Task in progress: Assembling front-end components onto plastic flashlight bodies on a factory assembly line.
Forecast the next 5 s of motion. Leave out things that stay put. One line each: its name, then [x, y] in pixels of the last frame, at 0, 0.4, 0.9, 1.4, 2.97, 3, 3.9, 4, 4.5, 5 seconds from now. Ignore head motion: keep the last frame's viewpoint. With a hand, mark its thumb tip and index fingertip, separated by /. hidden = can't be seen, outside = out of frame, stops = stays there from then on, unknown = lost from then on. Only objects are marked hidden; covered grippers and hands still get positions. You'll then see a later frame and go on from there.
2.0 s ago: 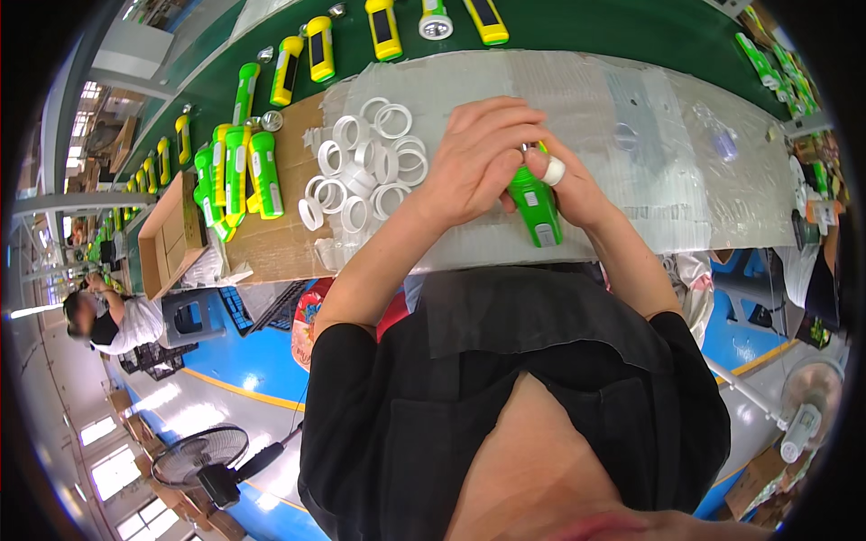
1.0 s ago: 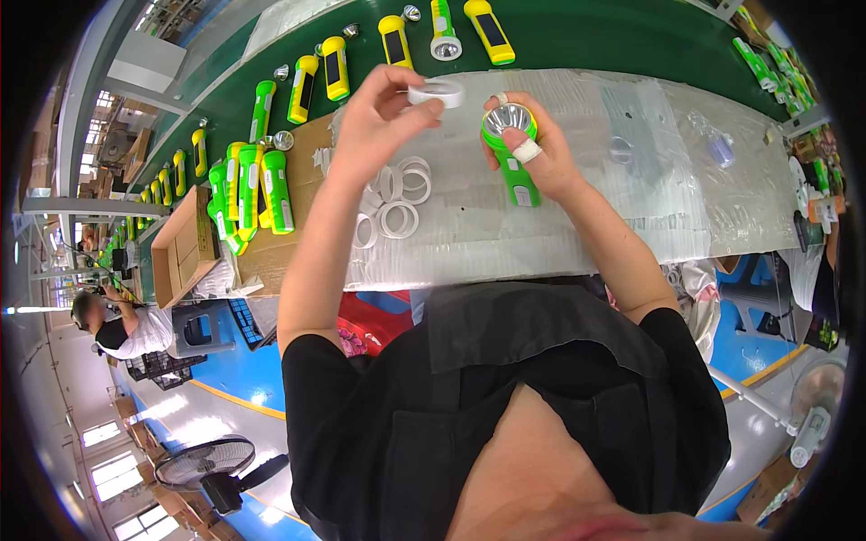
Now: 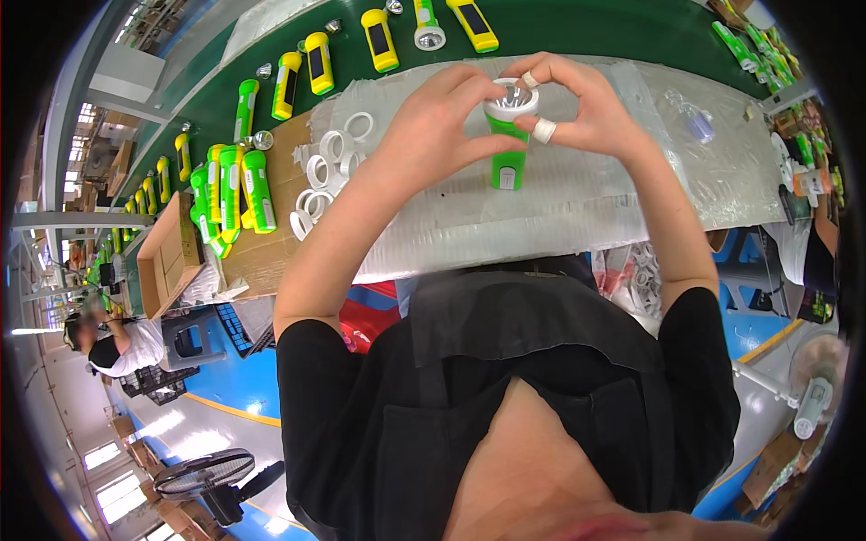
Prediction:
green and yellow flashlight: [509, 141] [517, 149] [519, 151] [521, 152] outside [443, 0] [480, 24] stops
green and yellow flashlight: [379, 39] [379, 39] [379, 39] [379, 39] [522, 46] [528, 53] [642, 218] [650, 224] [617, 203] [580, 202]
white plastic ring: [511, 99] [532, 108] [535, 98] [534, 102] hidden hidden [482, 32] stops
clear plastic lens: [511, 96] [532, 105] [532, 103] [533, 100] hidden hidden [485, 32] stops
clear plastic lens: hidden hidden hidden hidden hidden hidden [594, 129] [596, 130] [531, 150] [529, 144]
left hand: [510, 142]/[500, 97] [546, 143]/[528, 98] [552, 136]/[530, 96] [547, 133]/[522, 94] [460, 18]/[444, 4] [474, 26]/[462, 12] [600, 139]/[596, 105] [602, 144]/[604, 114] [534, 162]/[534, 128] [536, 153]/[535, 124]
right hand: [524, 119]/[520, 75] [561, 122]/[525, 87] [533, 107]/[575, 87] [535, 111]/[558, 80] [491, 43]/[509, 13] [493, 56]/[514, 23] [642, 178]/[613, 162] [650, 188]/[621, 172] [614, 164]/[584, 150] [597, 158]/[570, 145]

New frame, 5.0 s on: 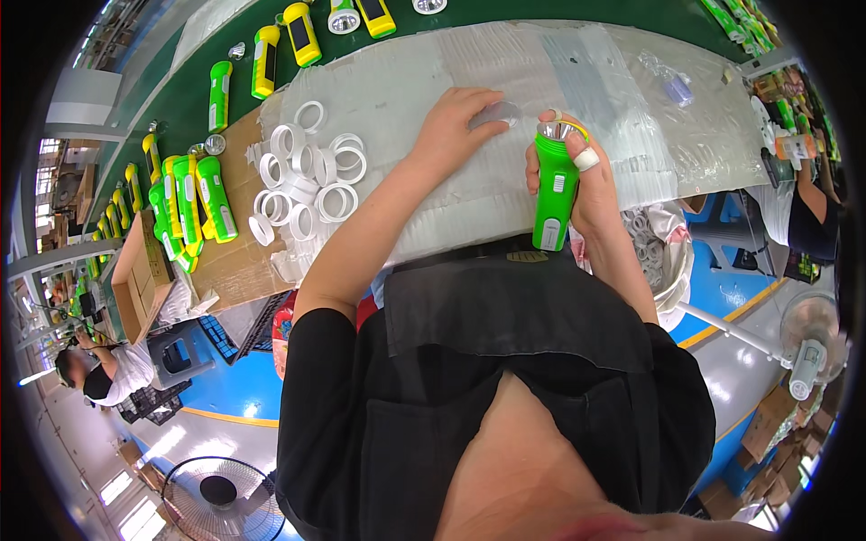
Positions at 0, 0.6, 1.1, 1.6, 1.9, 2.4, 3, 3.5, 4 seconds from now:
green and yellow flashlight: [556, 185] [486, 208] [431, 147] [420, 130] [427, 138] [437, 133] [450, 145] [450, 147] [452, 133]
white plastic ring: hidden hidden hidden [372, 82] [398, 81] [449, 79] [463, 74] [462, 70] [465, 60]
clear plastic lens: [494, 116] [481, 155] [434, 89] [414, 92] [423, 88] [442, 81] hidden hidden hidden
left hand: [502, 126]/[499, 95] [466, 164]/[489, 135] [402, 155]/[368, 99] [377, 114]/[357, 68] [404, 117]/[395, 85] [450, 127]/[434, 80] [482, 108]/[448, 74] stops
right hand: [570, 128]/[539, 115] [474, 162]/[452, 153] [435, 95]/[409, 80] [403, 98]/[389, 80] [408, 99]/[389, 78] [462, 93]/[451, 51] [450, 94]/[485, 52] [461, 93]/[487, 54] [452, 75]/[469, 39]

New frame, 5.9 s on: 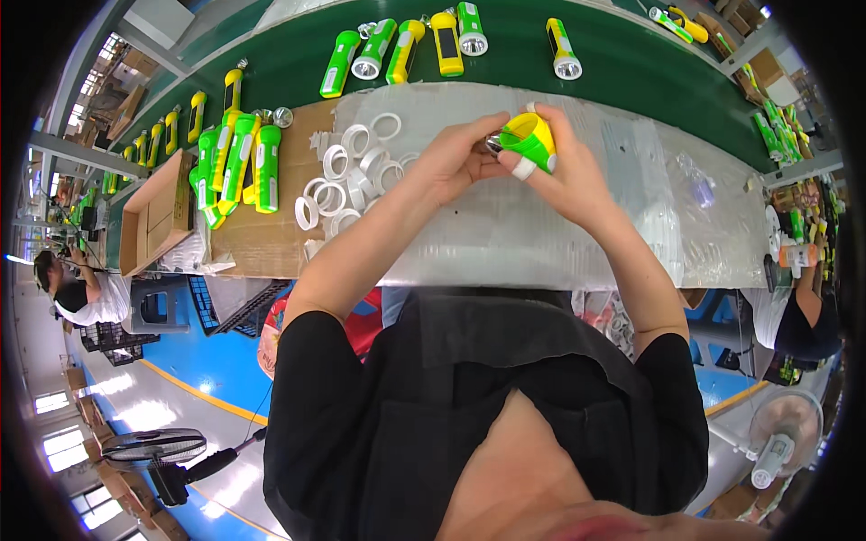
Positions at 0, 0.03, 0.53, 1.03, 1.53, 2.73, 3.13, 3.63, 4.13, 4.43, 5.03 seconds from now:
green and yellow flashlight: [534, 146] [535, 151] [525, 245] [595, 252] [574, 248] [498, 179] [506, 173] [524, 186] [531, 190] [527, 186] [514, 180]
white plastic ring: hidden hidden hidden hidden hidden [480, 119] [496, 125] [543, 143] [542, 153] [550, 144] [526, 140]
clear plastic lens: hidden hidden hidden [549, 181] [567, 201] hidden hidden [544, 140] [543, 150] [551, 142] [528, 134]
left hand: [496, 106]/[515, 126] [495, 113]/[512, 129] [500, 170]/[517, 160] [555, 187]/[555, 153] [557, 206]/[569, 174] [475, 138]/[463, 118] [494, 156]/[497, 129] [545, 181]/[537, 141] [543, 185]/[539, 152] [554, 174]/[546, 142] [546, 168]/[519, 135]
right hand: [507, 150]/[533, 102] [506, 158]/[532, 109] [505, 192]/[494, 178] [621, 203]/[596, 187] [578, 205]/[557, 184] [486, 141]/[479, 117] [513, 131]/[511, 91] [557, 163]/[544, 121] [543, 174]/[563, 141] [547, 156]/[568, 124] [485, 197]/[500, 164]

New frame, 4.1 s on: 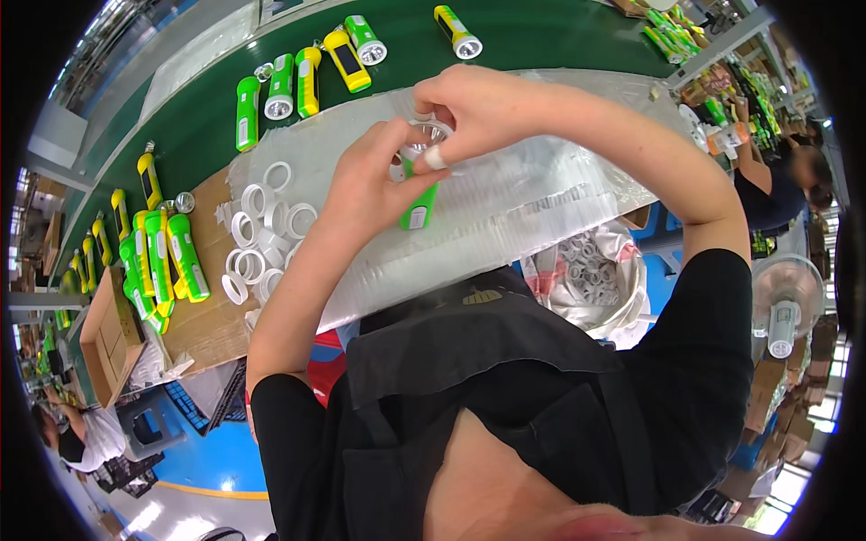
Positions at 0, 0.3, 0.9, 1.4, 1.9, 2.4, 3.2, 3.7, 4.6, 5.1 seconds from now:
green and yellow flashlight: [422, 184] [415, 184] [405, 181] [333, 164] [304, 163] [361, 208] [397, 264] [411, 256] [410, 199] [412, 181]
white plastic ring: [426, 142] [430, 132] [405, 136] [313, 130] [301, 121] [328, 153] [343, 206] [368, 189] [394, 161] [403, 158]
clear plastic lens: [426, 139] [425, 133] [403, 132] [295, 124] [305, 134] [317, 146] [330, 199] [359, 179] [393, 159] [402, 155]
left hand: [439, 172]/[422, 143] [446, 158]/[426, 130] [434, 155]/[397, 134] [314, 129]/[344, 93] [275, 128]/[340, 98] [308, 153]/[366, 124] [332, 226]/[390, 201] [355, 189]/[425, 164] [438, 171]/[430, 139] [412, 154]/[416, 129]
right hand: [434, 162]/[444, 122] [429, 144]/[445, 104] [391, 205]/[396, 167] [391, 208]/[351, 217] [391, 190]/[360, 244] [400, 255]/[379, 258] [453, 298]/[397, 307] [459, 298]/[420, 302] [392, 226]/[381, 175] [379, 205]/[384, 169]

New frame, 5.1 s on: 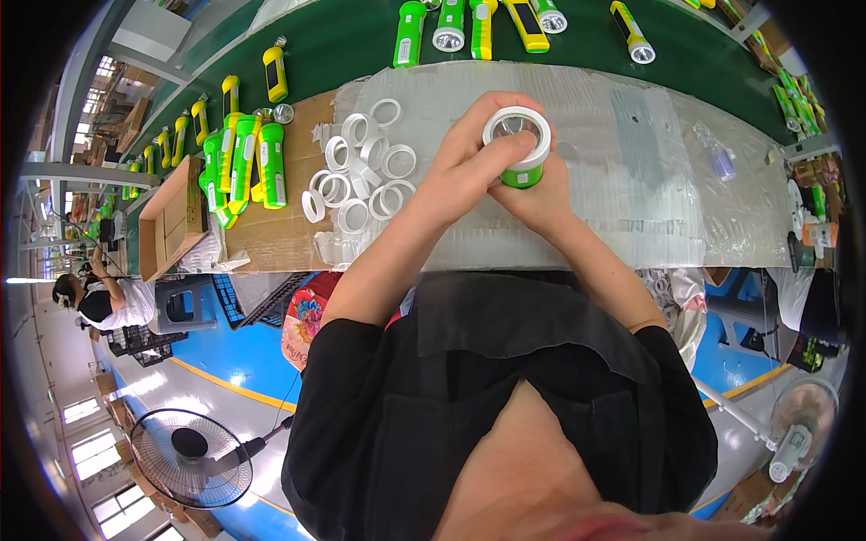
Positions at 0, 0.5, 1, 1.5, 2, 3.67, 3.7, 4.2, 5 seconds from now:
green and yellow flashlight: [520, 162] [517, 184] [527, 173] [526, 149] [496, 153] [399, 36] stops
green and yellow flashlight: [526, 23] [526, 23] [526, 23] [526, 23] [526, 23] [537, 186] [534, 202] [594, 236] [539, 227]
white plastic ring: [517, 137] [514, 147] [514, 105] [516, 85] [482, 104] [405, 54] stops
clear plastic lens: [517, 134] [514, 146] [512, 98] [498, 101] [483, 104] [405, 55] stops
clear plastic lens: hidden hidden hidden hidden hidden hidden hidden [559, 156] [530, 173]
left hand: [527, 136]/[537, 113] [534, 166]/[549, 146] [459, 67]/[523, 91] [459, 47]/[535, 75] [509, 109]/[527, 104] [506, 102]/[518, 96] [507, 114]/[523, 110] [568, 161]/[565, 129] [509, 183]/[536, 156]
right hand: [479, 174]/[494, 140] [497, 238]/[495, 210] [536, 174]/[498, 185] [569, 133]/[520, 184] [528, 171]/[492, 213] [523, 152]/[528, 116] [519, 162]/[514, 133] [615, 185]/[593, 167] [523, 183]/[507, 165]

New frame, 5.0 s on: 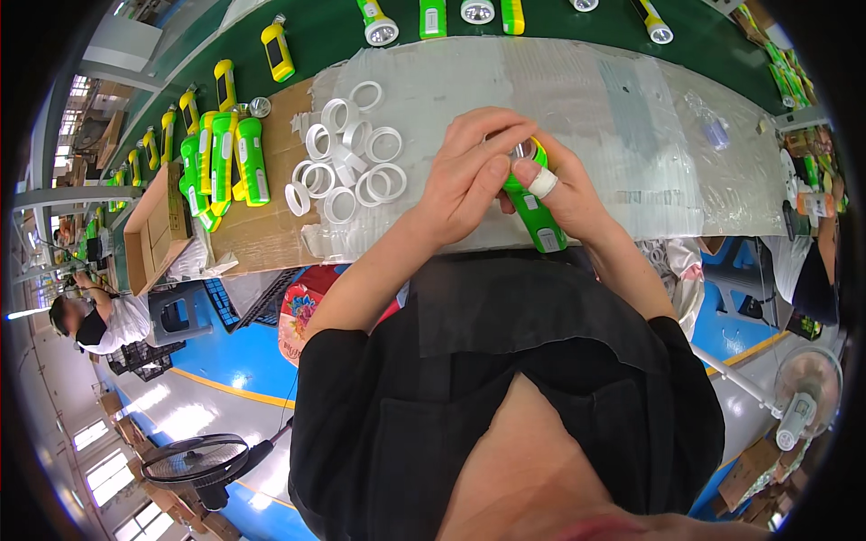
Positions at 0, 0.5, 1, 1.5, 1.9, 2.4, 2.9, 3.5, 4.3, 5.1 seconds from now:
green and yellow flashlight: [536, 203] [475, 125] [481, 104] [488, 108] [509, 116] [515, 117] stops
white plastic ring: hidden hidden [419, 41] [471, 62] [525, 72] [533, 80] [534, 64] [535, 70] [529, 62] [534, 60]
clear plastic lens: [524, 147] [474, 85] [479, 70] [475, 65] [525, 69] [533, 78] [533, 73] [533, 69] hidden hidden
left hand: [503, 158]/[529, 129] [427, 83]/[421, 45] [421, 74]/[413, 55] [473, 100]/[474, 64] [532, 120]/[518, 73] [539, 118]/[527, 77] [545, 102]/[530, 64] [546, 109]/[536, 66] [547, 98]/[520, 60] [548, 92]/[520, 54]
right hand: [517, 158]/[498, 140] [473, 94]/[456, 74] [467, 76]/[456, 55] [499, 64]/[486, 23] [543, 91]/[526, 56] [556, 106]/[535, 66] [539, 82]/[579, 65] [542, 93]/[560, 61] [517, 73]/[555, 52] [517, 68]/[566, 59]

